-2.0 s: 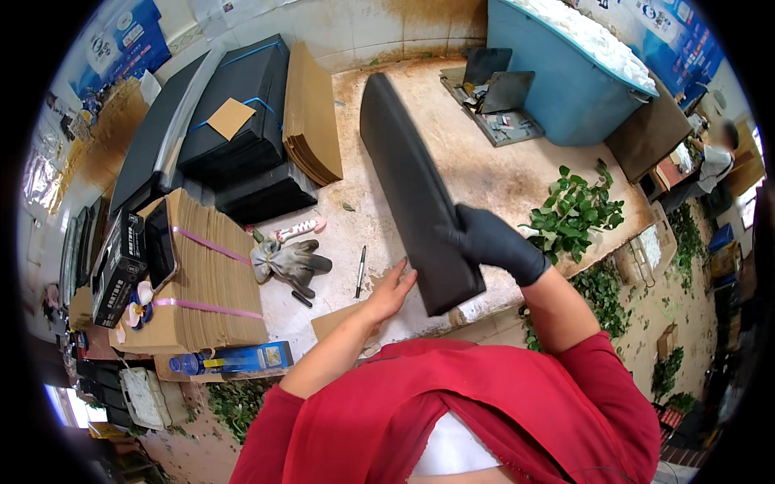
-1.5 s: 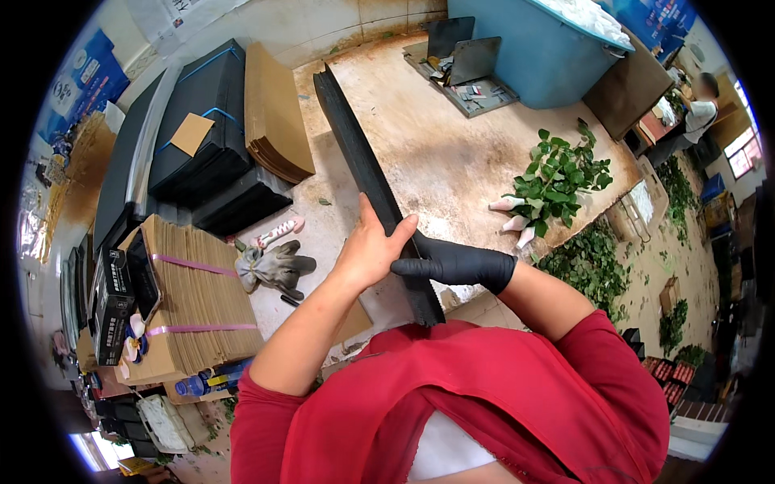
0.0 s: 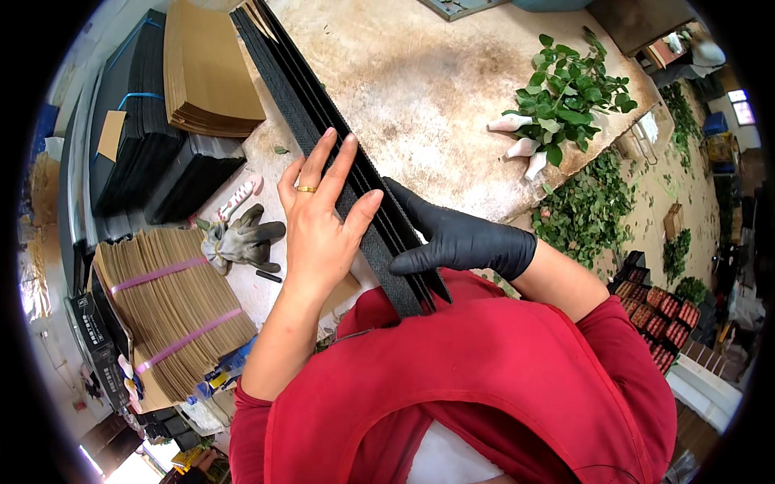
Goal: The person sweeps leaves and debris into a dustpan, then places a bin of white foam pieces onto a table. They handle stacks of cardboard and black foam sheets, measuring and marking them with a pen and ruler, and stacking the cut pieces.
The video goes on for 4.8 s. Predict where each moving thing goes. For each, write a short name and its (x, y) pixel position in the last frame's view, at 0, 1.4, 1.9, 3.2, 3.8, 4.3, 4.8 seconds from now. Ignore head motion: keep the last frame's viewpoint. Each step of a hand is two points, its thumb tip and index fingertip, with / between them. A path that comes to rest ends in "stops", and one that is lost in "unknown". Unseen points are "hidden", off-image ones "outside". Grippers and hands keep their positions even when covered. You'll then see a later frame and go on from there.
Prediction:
stack of black corrugated sheets: (339, 157) (343, 147) (351, 153) (328, 158) (326, 158) (344, 156) (323, 157)
left hand: (377, 198)/(350, 142) (367, 229)/(353, 186) (373, 236)/(358, 184) (378, 233)/(367, 182) (379, 233)/(364, 177) (380, 236)/(343, 178) (382, 237)/(348, 174)
right hand: (394, 274)/(388, 177) (411, 254)/(389, 177) (445, 220)/(435, 142) (403, 279)/(388, 197) (392, 286)/(387, 192) (438, 235)/(449, 140) (386, 286)/(384, 195)

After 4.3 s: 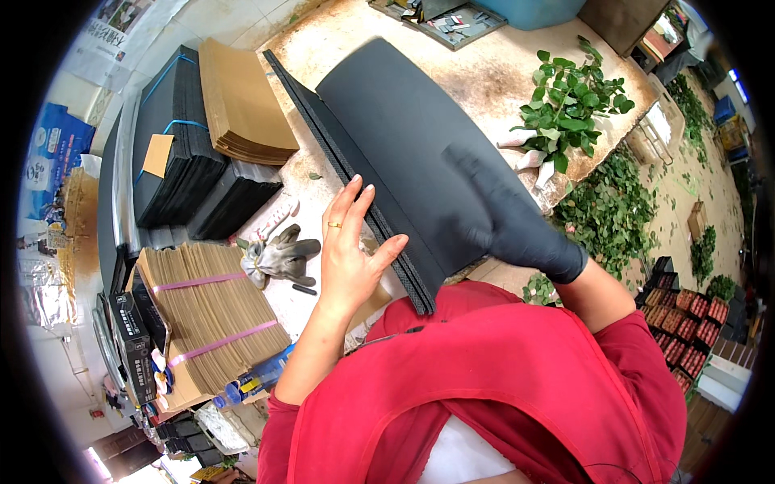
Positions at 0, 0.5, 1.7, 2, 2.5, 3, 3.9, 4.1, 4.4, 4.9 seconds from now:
stack of black corrugated sheets: (369, 173) (352, 175) (354, 167) (354, 167) (352, 165) (353, 164) (361, 163) (366, 162) (369, 162) (353, 175)
left hand: (403, 240)/(369, 192) (405, 241)/(374, 189) (414, 237)/(372, 182) (413, 237)/(373, 183) (412, 237)/(374, 182) (414, 237)/(362, 179) (407, 238)/(355, 179) (404, 238)/(354, 180) unknown
right hand: (453, 235)/(456, 154) (408, 280)/(407, 208) (400, 287)/(398, 205) (409, 282)/(400, 209) (408, 283)/(402, 207) (411, 280)/(404, 209) (423, 269)/(412, 207) (427, 267)/(413, 203) (433, 263)/(414, 200) (425, 242)/(418, 183)

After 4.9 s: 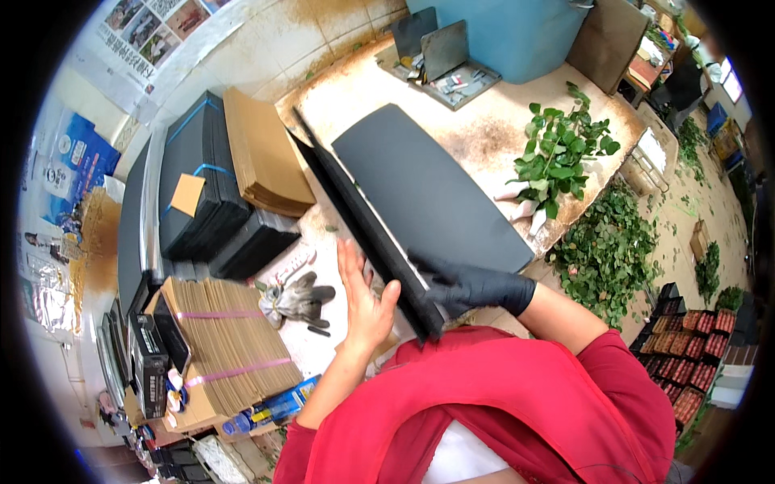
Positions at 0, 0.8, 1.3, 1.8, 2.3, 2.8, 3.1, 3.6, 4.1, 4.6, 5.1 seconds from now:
stack of black corrugated sheets: (368, 227) (351, 215) (358, 230) (307, 148) (232, 93) (164, 131) (167, 172) (171, 170) (180, 202) hidden hidden
black and silver pen: hidden hidden hidden hidden (361, 286) (361, 286) (361, 286) (361, 286) (361, 286) (382, 302) (404, 295)
left hand: (401, 281)/(351, 243) (401, 256)/(359, 236) (360, 270)/(332, 248) (291, 232)/(273, 198) (216, 224)/(202, 219) (207, 240)/(195, 250) (177, 246)/(203, 247) (174, 226)/(193, 251) (238, 272)/(232, 270) (378, 371)/(374, 366) (383, 378)/(376, 366)
right hand: (430, 285)/(423, 235) (394, 206)/(386, 206) (420, 247)/(424, 217) (420, 198)/(406, 190) (322, 93)/(322, 97) (216, 94)/(221, 106) (194, 127)/(216, 124) (197, 178)/(197, 167) (364, 259)/(349, 256) (400, 296)/(402, 293) (413, 307)/(411, 313)

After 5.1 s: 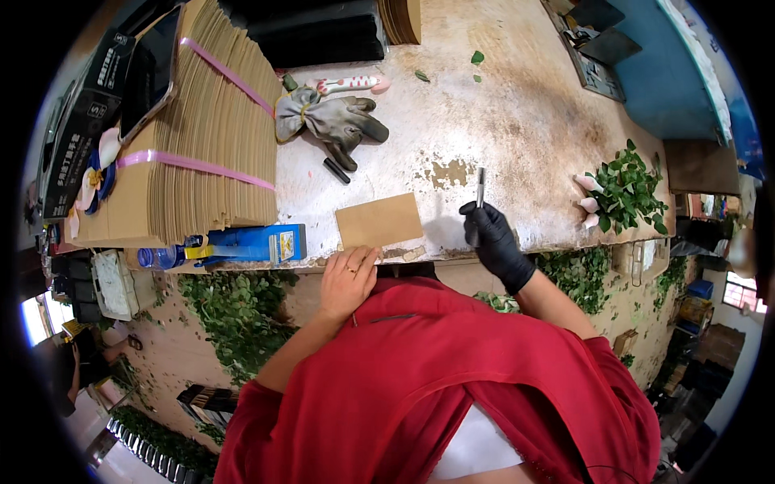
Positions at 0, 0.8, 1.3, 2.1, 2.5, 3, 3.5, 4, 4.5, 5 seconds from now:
black and silver pen: (480, 194) (407, 243) (413, 226) (474, 209) (472, 213) (472, 213) (431, 230) (432, 218) stops
left hand: (373, 269)/(376, 251) (388, 260)/(384, 239) (390, 259)/(386, 237) (379, 252)/(376, 236) (367, 246)/(367, 234) (366, 246)/(366, 236) (367, 247)/(367, 237) (367, 248)/(377, 231) stops
right hand: (467, 212)/(457, 216) (394, 237)/(396, 231) (403, 218)/(404, 213) (448, 200)/(450, 201) (443, 207)/(445, 207) (441, 207)/(443, 208) (416, 221)/(418, 212) (410, 212)/(415, 207) stops

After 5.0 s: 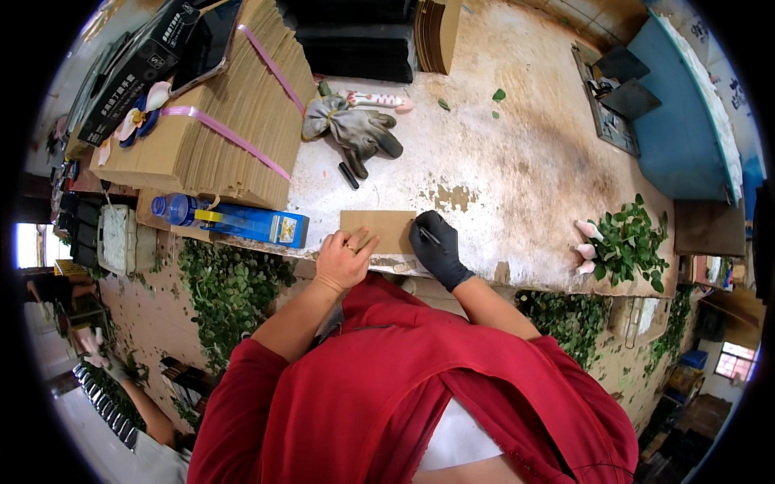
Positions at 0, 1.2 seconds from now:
black and silver pen: (429, 235) (433, 255)
left hand: (363, 255)/(378, 239) (363, 269)/(367, 253)
right hand: (415, 228)/(419, 226) (406, 248)/(411, 248)

